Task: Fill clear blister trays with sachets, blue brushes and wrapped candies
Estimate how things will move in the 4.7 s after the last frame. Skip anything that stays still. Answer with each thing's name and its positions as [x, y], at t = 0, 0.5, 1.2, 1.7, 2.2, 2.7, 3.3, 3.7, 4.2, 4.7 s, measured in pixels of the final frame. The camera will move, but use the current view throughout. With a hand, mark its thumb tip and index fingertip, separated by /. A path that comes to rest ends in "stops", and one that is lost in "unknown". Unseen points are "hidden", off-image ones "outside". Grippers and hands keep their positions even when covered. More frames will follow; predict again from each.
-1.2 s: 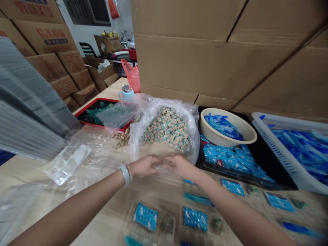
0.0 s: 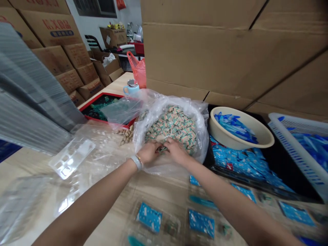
left hand: [159, 153]/[163, 148] [169, 159]/[170, 160] [173, 162]/[176, 161] [175, 158]/[178, 159] [158, 152]/[158, 154] [160, 160]/[161, 157] [165, 153]/[166, 152] [167, 159]/[171, 158] [171, 162]/[175, 163] [170, 164]/[174, 163]
right hand: [165, 152]/[164, 149] [176, 162]/[173, 160] [177, 162]/[173, 160] [178, 162]/[173, 160] [177, 163]/[172, 160] [172, 165]/[167, 163] [169, 159]/[165, 156] [173, 161]/[167, 159] [182, 167]/[175, 166] [181, 167]/[174, 165]

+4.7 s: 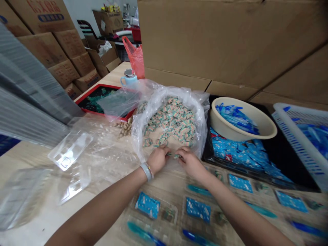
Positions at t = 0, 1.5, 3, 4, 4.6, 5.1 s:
small green and tan wrapped candy: hidden [166, 157] [162, 159] [166, 159] [163, 156] [178, 151]
small green and tan wrapped candy: hidden [169, 158] [166, 164] [169, 159] [167, 156] [209, 169]
left hand: [168, 156]/[172, 155] [165, 159]/[168, 158] [160, 157]/[166, 157] [165, 160]/[169, 159] [166, 160]/[169, 161] [182, 155]/[180, 155]
right hand: [179, 158]/[172, 156] [173, 160]/[167, 158] [170, 166]/[164, 166] [172, 162]/[166, 159] [171, 159]/[166, 161] [204, 169]/[202, 166]

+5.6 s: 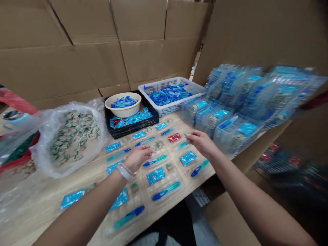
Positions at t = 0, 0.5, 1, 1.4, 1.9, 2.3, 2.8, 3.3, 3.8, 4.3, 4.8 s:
small green and tan wrapped candy: [153, 149] [179, 141] [182, 130] [182, 130] stops
small green and tan wrapped candy: [187, 137] [205, 144] [199, 144] [199, 143] [198, 142] [198, 142] [197, 147] stops
left hand: [155, 149]/[153, 148] [186, 140]/[183, 140] [186, 128]/[186, 127] [185, 129]/[185, 127] [182, 131]/[184, 129] [190, 136]/[194, 134] [197, 144]/[197, 144] [195, 142]/[199, 143] [193, 138]/[193, 135] [52, 102]/[74, 103] [138, 138]/[141, 136]
right hand: [186, 135]/[187, 136] [204, 146]/[203, 146] [202, 146]/[199, 147] [203, 145]/[198, 144] [188, 131]/[186, 131] [201, 135]/[197, 135] [201, 147]/[198, 146] [200, 146]/[199, 146] [200, 138]/[198, 137] [74, 106]/[83, 107] [172, 119]/[170, 117]

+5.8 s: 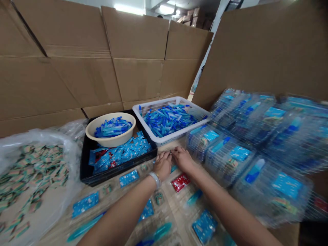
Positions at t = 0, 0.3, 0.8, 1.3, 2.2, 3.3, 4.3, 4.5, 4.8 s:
clear blister tray with blue sachet: [91, 213] [91, 213] [91, 213] [91, 213] [91, 213] [91, 213] outside hidden hidden
left hand: [171, 162]/[173, 154] [173, 163]/[173, 154] outside unknown
right hand: [173, 154]/[171, 152] [174, 159]/[170, 153] [116, 226]/[120, 226] outside unknown

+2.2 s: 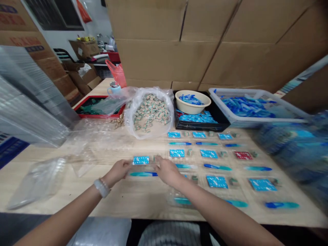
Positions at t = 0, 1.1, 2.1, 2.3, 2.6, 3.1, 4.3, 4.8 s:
clear blister tray with blue sachet: [144, 166] [179, 158] [173, 144] [173, 145] [173, 145] [173, 145] hidden hidden
clear blister tray with blue sachet: [182, 193] [179, 162] hidden hidden hidden hidden hidden hidden
clear blister tray with blue sachet: [177, 139] [177, 139] [171, 151] hidden hidden hidden hidden hidden
clear blister tray with blue sachet: [223, 190] [223, 190] [223, 190] [223, 190] [224, 195] [216, 159] [173, 142] [173, 142]
small green and tan wrapped candy: [275, 182] [275, 182] [275, 182] [275, 182] [275, 182] [275, 182] [275, 182] [280, 188]
left hand: [134, 166]/[132, 169] [174, 156]/[172, 154] [164, 141]/[158, 138] [191, 168]/[185, 167] [223, 188]/[213, 183] [210, 157]/[207, 155] [169, 139]/[158, 132] [275, 195]/[269, 194]
right hand: [155, 165]/[156, 158] [198, 157]/[198, 149] [195, 147]/[198, 139] [245, 175]/[245, 172] [255, 194]/[252, 190] [237, 160]/[237, 156] [218, 149]/[220, 143] [310, 199]/[302, 199]

